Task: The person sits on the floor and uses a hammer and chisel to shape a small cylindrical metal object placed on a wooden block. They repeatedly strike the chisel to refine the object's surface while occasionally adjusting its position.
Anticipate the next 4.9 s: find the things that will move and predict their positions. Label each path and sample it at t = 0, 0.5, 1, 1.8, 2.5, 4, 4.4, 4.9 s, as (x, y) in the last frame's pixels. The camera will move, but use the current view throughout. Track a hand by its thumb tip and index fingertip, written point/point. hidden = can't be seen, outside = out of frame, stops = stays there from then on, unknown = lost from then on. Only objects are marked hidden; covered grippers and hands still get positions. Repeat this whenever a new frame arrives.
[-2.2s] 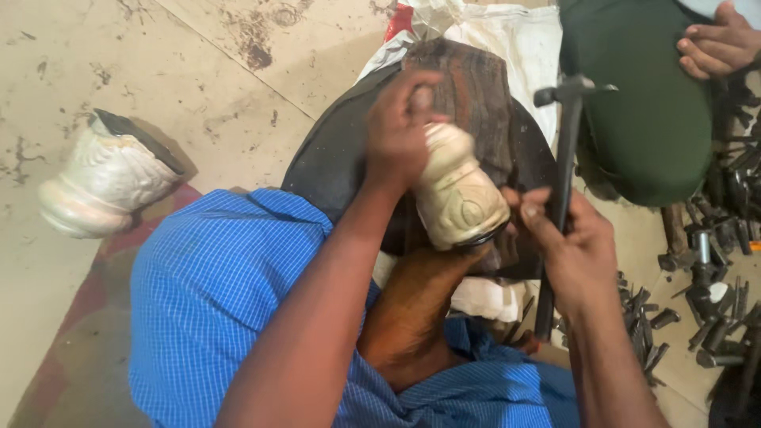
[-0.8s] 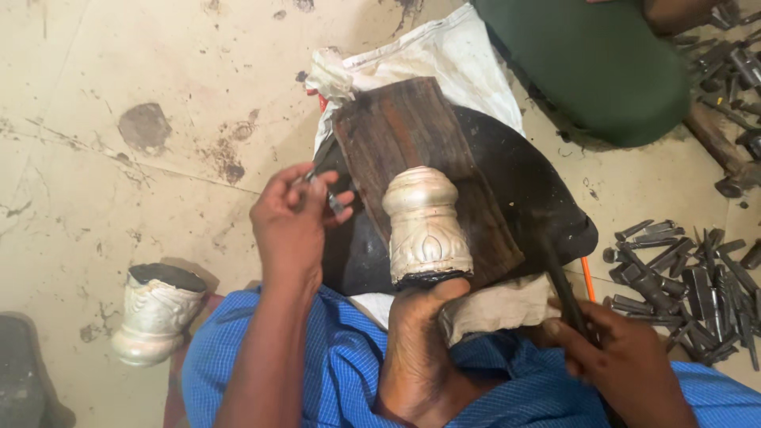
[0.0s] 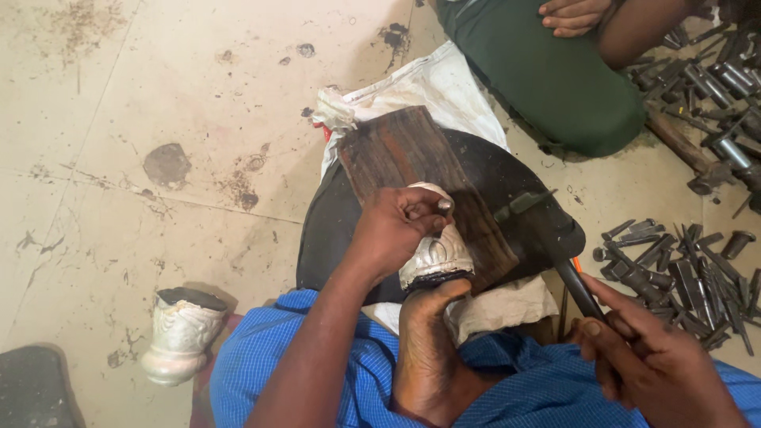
dark-handled hammer: (571, 279) (544, 246) (557, 246) (566, 266) (508, 282) (426, 308) (407, 323) (422, 345)
small shiny steel chisel: (440, 210) (431, 228) (429, 232) (363, 238) (349, 246) (342, 263) (339, 268) (335, 275)
left hand: (444, 220)/(446, 206) (433, 228)/(432, 218) (427, 236)/(429, 223) (359, 235)/(360, 208) (366, 250)/(363, 226) (337, 266)/(331, 238) (328, 270)/(324, 243) (322, 278)/(321, 251)
right hand: (595, 331)/(591, 287) (583, 310)/(579, 260) (557, 318)/(547, 285) (599, 332)/(603, 280) (539, 354)/(551, 300) (475, 390)/(454, 332) (465, 403)/(437, 343) (465, 405)/(452, 362)

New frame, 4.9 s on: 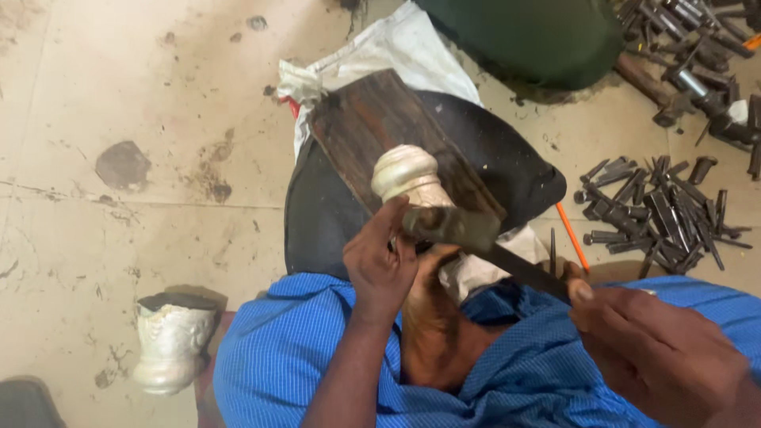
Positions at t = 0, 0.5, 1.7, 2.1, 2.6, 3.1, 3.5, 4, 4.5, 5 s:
embossed silver cylindrical vessel: (413, 193) (413, 193) (413, 193) (399, 203) (383, 208) (375, 197) stops
dark-handled hammer: (523, 270) (516, 251) (597, 227) (458, 189) (415, 161) (551, 222) (575, 252) (626, 238) (517, 262) (503, 271)
small shiny steel chisel: (416, 220) (415, 226) (261, 214) (353, 216) (357, 238) (328, 201) (405, 193) (413, 197) (419, 207) (416, 214)
left hand: (399, 227)/(400, 197) (403, 229)/(406, 203) (287, 212)/(252, 198) (358, 222)/(353, 205) (366, 236)/(358, 226) (344, 202)/(341, 178) (401, 200)/(404, 185) (407, 208)/(409, 185) (413, 220)/(414, 192) (396, 222)/(413, 196)
right hand: (577, 317)/(567, 275) (580, 308)/(569, 270) (554, 284)/(565, 265) (421, 220)/(440, 196) (412, 217)/(413, 176) (539, 254)/(535, 242) (574, 322)/(573, 285) (591, 318)/(607, 277) (530, 320)/(543, 283) (529, 326)/(537, 307)

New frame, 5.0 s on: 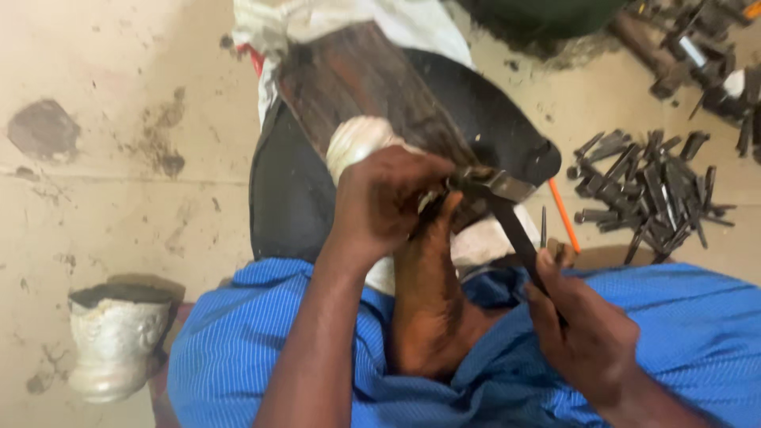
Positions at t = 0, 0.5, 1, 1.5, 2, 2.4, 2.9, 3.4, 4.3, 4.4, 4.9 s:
embossed silver cylindrical vessel: (385, 170) (385, 170) (385, 170) (385, 170) (385, 170) (385, 170) (385, 170) (385, 170) (390, 152) (388, 153) (364, 143)
dark-handled hammer: (521, 244) (523, 243) (573, 239) (509, 245) (538, 255) (516, 233) stops
small shiny steel chisel: (448, 185) (449, 183) (439, 174) (336, 141) (220, 104) (252, 96) (285, 84) (289, 80) (305, 112) (300, 118) (280, 133)
left hand: (425, 193)/(448, 166) (429, 194)/(445, 173) (409, 187)/(433, 159) (433, 189)/(438, 165) (230, 97)/(226, 90) (259, 99)/(257, 94) (298, 94)/(300, 92) (298, 90)/(302, 83) (311, 113)/(320, 102) (307, 120)/(313, 108) (296, 135)/(297, 126)
right hand: (554, 297)/(561, 278) (543, 293)/(559, 264) (565, 292)/(580, 259) (527, 295)/(549, 265) (538, 267)/(543, 230) (481, 239)/(497, 182) (449, 220)/(470, 171) (452, 211)/(477, 156) (426, 189)/(424, 121) (424, 183)/(424, 113) (381, 191)/(362, 101)

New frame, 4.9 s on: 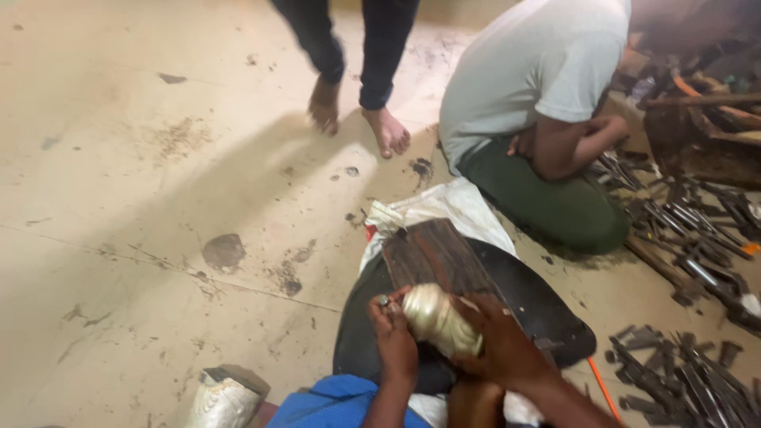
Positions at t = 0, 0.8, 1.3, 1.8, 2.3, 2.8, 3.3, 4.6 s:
embossed silver cylindrical vessel: (442, 321) (445, 315) (426, 306) stops
dark-handled hammer: outside outside outside outside outside outside outside (573, 385)
small shiny steel chisel: (385, 303) (373, 296) (345, 291) (343, 284) (322, 301) (306, 314) stops
thick dark steel chisel: hidden hidden hidden hidden hidden (566, 342) (448, 319) (397, 290)
left hand: (394, 305)/(395, 298) (380, 297)/(378, 291) (360, 291)/(353, 284) (358, 287)/(353, 268) (324, 319)/(323, 312) (398, 306)/(393, 284) (452, 338)/(466, 306) (408, 293)/(397, 281)
right hand: (454, 363)/(449, 294) (473, 357)/(491, 259) outside outside/(600, 424) (613, 364)/(618, 369) (591, 340)/(576, 329) (503, 346)/(503, 315) (591, 420)/(586, 398)

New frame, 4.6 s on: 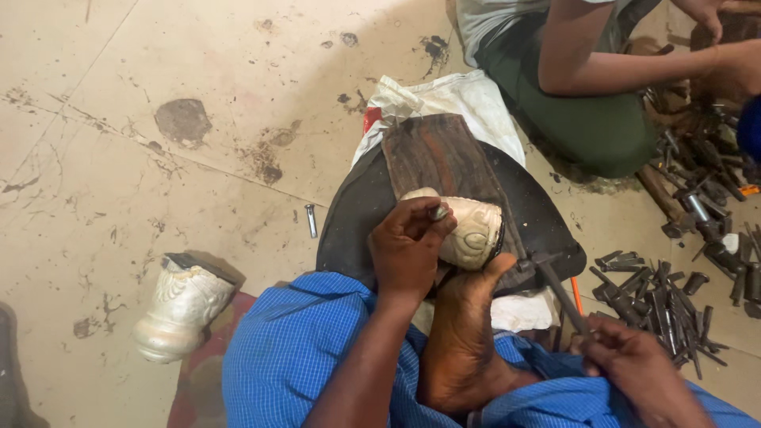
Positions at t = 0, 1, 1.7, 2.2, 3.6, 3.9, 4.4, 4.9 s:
dark-handled hammer: (573, 315) (561, 171) hidden hidden (562, 216) (559, 225) (562, 223) (565, 221)
thick dark steel chisel: (439, 214) (438, 215) (445, 217) (451, 216) (454, 220) (455, 217) (458, 213) (464, 211)
left hand: (451, 219)/(440, 204) (452, 218)/(426, 191) (459, 222)/(432, 196) (464, 222)/(441, 198) (468, 226)/(448, 195) (470, 225)/(451, 194) (472, 221)/(453, 187) (480, 220)/(461, 184)
right hand: (585, 346)/(580, 326) (643, 249)/(618, 183) (673, 241)/(672, 176) (686, 244)/(691, 178) (647, 292)/(625, 235) (637, 300)/(611, 242) (696, 270)/(694, 208) (644, 290)/(628, 238)

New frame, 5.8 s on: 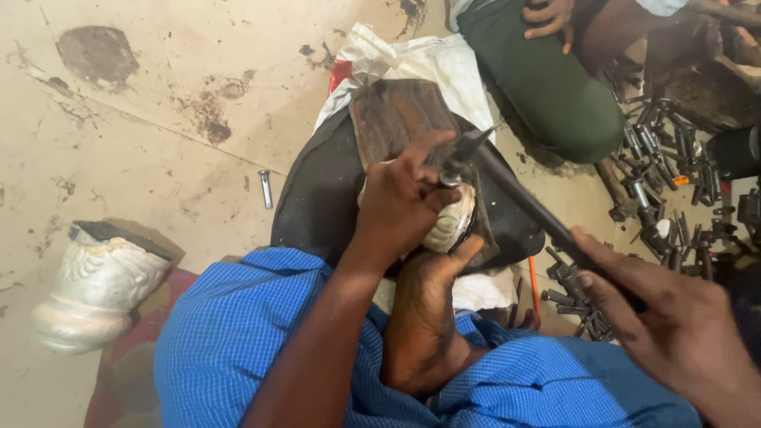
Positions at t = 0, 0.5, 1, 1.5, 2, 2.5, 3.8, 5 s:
dark-handled hammer: (541, 216) (601, 173) (584, 148) (563, 118) (522, 178) (592, 143) (607, 137) (511, 300)
thick dark steel chisel: (447, 180) (413, 191) (412, 201) (410, 200) (418, 191) (419, 188) (438, 182) hidden
left hand: (461, 197)/(447, 140) (428, 199)/(419, 172) (426, 209)/(407, 172) (423, 207)/(401, 175) (434, 202)/(411, 159) (432, 199)/(411, 153) (449, 195)/(439, 144) (215, 192)/(210, 190)
right hand: (587, 280)/(587, 230) (635, 259)/(640, 192) (611, 247)/(614, 181) (613, 246)/(615, 183) (599, 243)/(583, 192) (640, 253)/(643, 194) (628, 253)/(632, 189) (520, 329)/(517, 309)

